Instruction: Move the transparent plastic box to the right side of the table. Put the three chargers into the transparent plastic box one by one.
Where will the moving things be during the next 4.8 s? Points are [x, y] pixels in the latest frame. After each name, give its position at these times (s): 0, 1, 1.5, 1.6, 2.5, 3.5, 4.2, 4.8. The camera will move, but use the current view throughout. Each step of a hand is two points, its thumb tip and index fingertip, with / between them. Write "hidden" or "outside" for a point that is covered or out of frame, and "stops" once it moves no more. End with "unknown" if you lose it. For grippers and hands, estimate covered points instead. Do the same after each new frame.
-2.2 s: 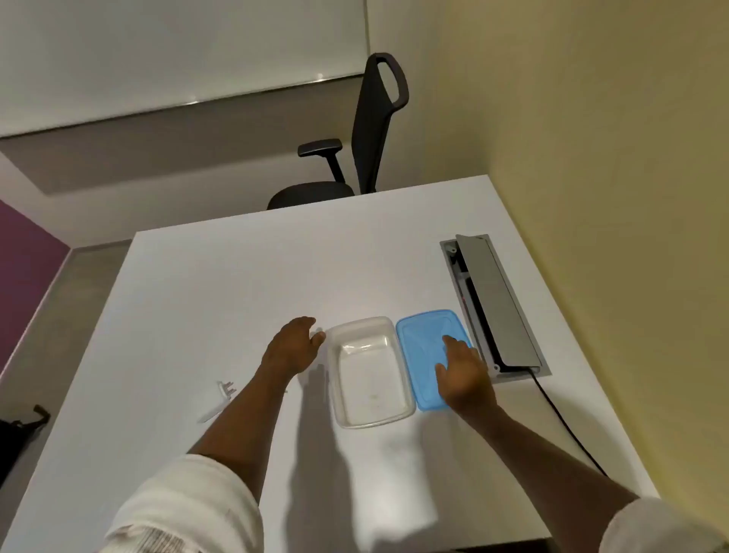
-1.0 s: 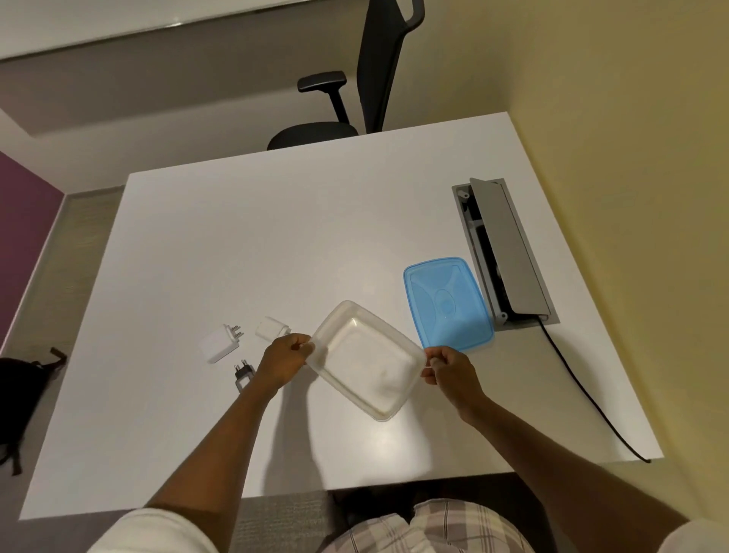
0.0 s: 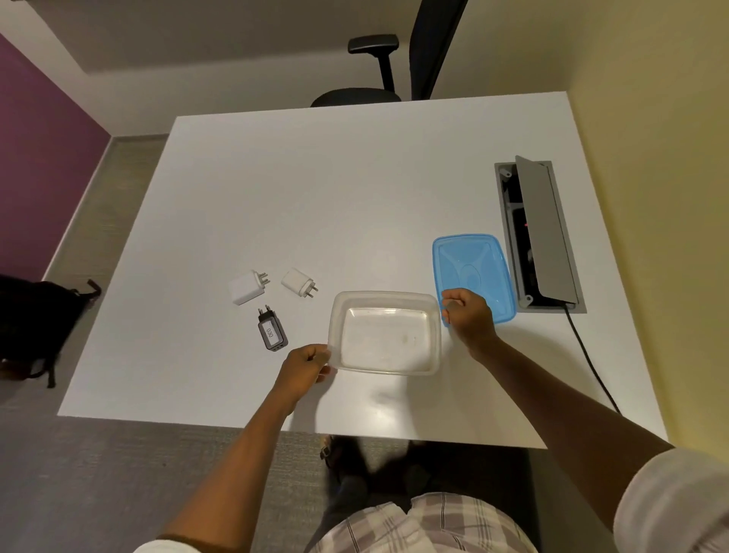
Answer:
black charger with label: [271, 330] [271, 330] [262, 328] [262, 328] [311, 327] [338, 331] [328, 329] [294, 321]
left hand: [324, 354]/[333, 354] [246, 363]/[237, 340] [250, 351]/[236, 329] stops
right hand: [452, 303]/[445, 305] [280, 314]/[272, 315] [272, 349]/[264, 313] [272, 350]/[264, 314] [311, 354]/[323, 311] [339, 356]/[349, 325] [350, 340]/[356, 317] [291, 285]/[296, 272]

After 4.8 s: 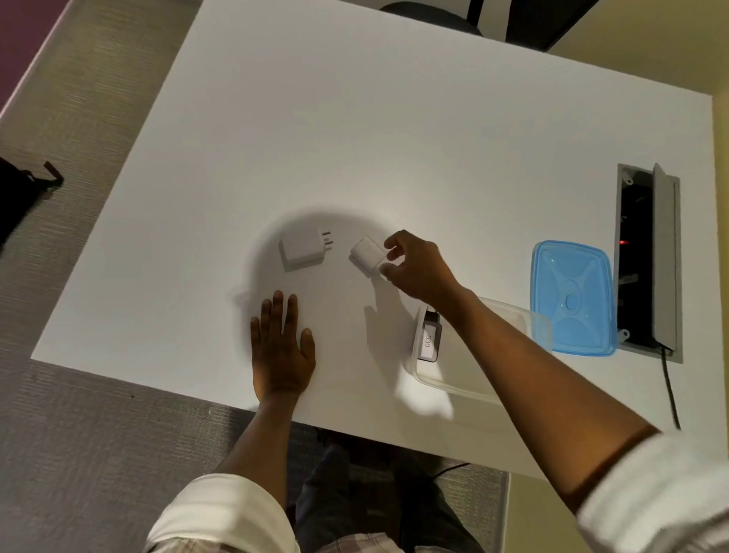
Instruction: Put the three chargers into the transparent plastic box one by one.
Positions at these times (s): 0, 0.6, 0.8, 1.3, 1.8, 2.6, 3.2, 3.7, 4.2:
small white charger: [368, 255] [353, 260] [351, 269] [352, 280] [358, 277] [400, 304] [460, 341] [452, 345] [450, 337]
right hand: [384, 266]/[387, 248] [349, 267]/[366, 245] [352, 279]/[361, 255] [340, 286]/[357, 261] [356, 304]/[346, 274] [388, 326]/[394, 286] [446, 358]/[456, 324] [444, 358]/[456, 326] [472, 353]/[474, 326]

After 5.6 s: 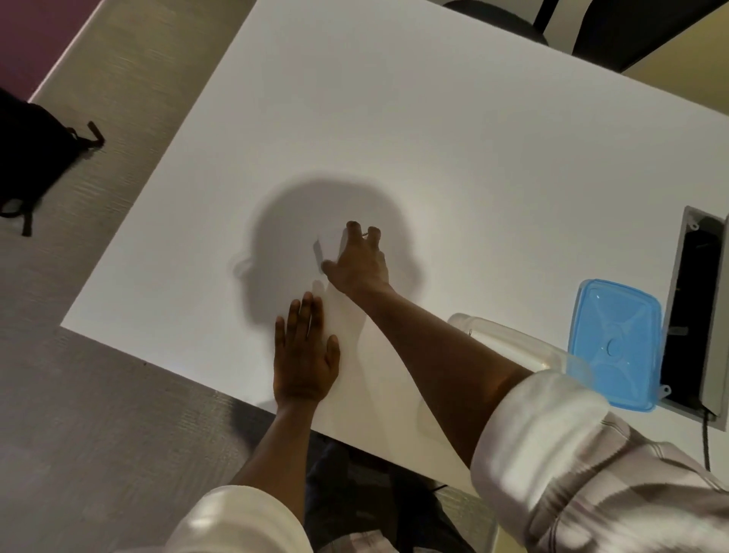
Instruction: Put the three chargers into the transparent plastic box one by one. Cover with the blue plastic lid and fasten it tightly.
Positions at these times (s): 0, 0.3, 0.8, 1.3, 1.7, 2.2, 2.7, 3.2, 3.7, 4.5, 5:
large white charger: [333, 251] [327, 253] [346, 271] [391, 290] [491, 344] [520, 385] [500, 381] [503, 384] stops
left hand: [331, 336]/[312, 301] [330, 336]/[311, 301] [329, 336]/[311, 302] [331, 337]/[314, 301] [329, 339]/[312, 304] [373, 350]/[364, 313] [401, 356]/[403, 318] [425, 366]/[427, 326] [419, 357]/[424, 313] [591, 297]/[582, 279] [626, 298]/[599, 273]
right hand: [327, 264]/[348, 228] [332, 273]/[328, 235] [348, 294]/[339, 270] [386, 312]/[381, 286] [473, 373]/[482, 342] [506, 414]/[510, 383] [490, 407]/[492, 380] [497, 409]/[499, 372] [538, 394]/[550, 367] [667, 429]/[662, 419] [667, 421]/[656, 418]

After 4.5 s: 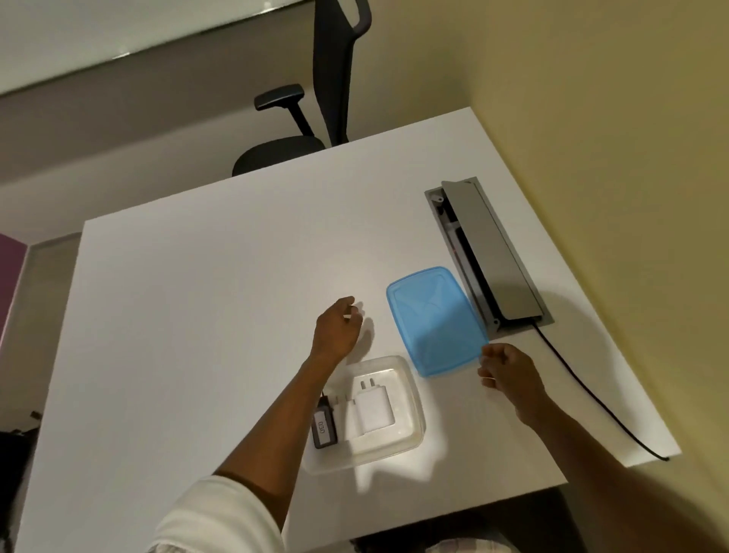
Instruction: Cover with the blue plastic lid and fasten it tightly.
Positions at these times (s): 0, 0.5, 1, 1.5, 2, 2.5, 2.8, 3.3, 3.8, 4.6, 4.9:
blue plastic lid: [437, 322] [438, 320] [436, 320] [424, 299] [399, 319] [369, 375] [363, 394] [358, 407] stops
left hand: [357, 312]/[355, 300] [396, 290]/[380, 281] [400, 283]/[395, 288] [365, 273]/[368, 276] [318, 311]/[333, 322] [285, 373]/[299, 359] [294, 405]/[292, 380] [307, 426]/[296, 391] [314, 430]/[304, 392] [323, 432]/[293, 390] [322, 434]/[294, 390]
right hand: [484, 359]/[483, 352] [495, 349]/[490, 351] [492, 343]/[487, 345] [486, 317]/[481, 320] [471, 333]/[466, 343] [434, 400]/[432, 393] [419, 432]/[415, 403] [414, 448]/[409, 421] [412, 449]/[410, 426] [418, 432]/[425, 427] [418, 431]/[425, 429]

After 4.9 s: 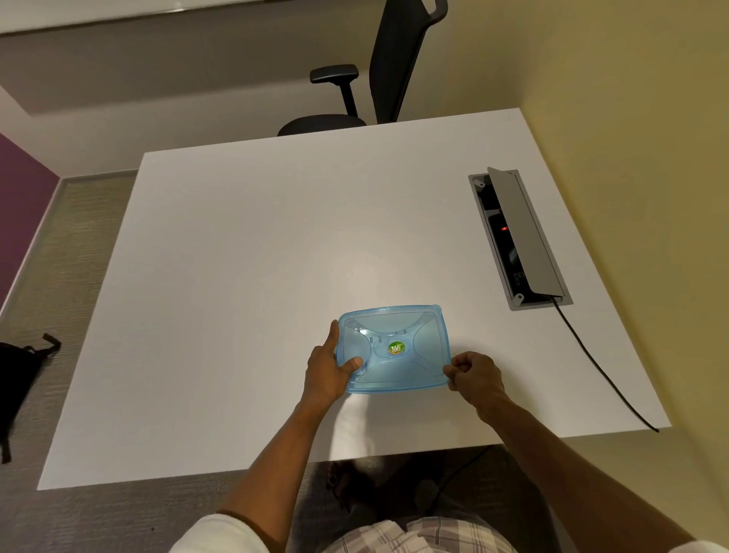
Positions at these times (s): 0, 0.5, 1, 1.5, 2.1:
transparent plastic box: [394, 355] [393, 353] [394, 354] [398, 339] [397, 338]
blue plastic lid: [394, 348] [393, 346] [394, 347] [398, 332] [397, 330]
left hand: [362, 357]/[337, 320] [346, 330]/[345, 329] [344, 315]/[346, 318] [349, 302]/[349, 307] [383, 335]/[365, 303]
right hand: [445, 370]/[451, 369] [444, 338]/[448, 345] [431, 305]/[436, 312] [435, 291]/[439, 296] [411, 337]/[428, 304]

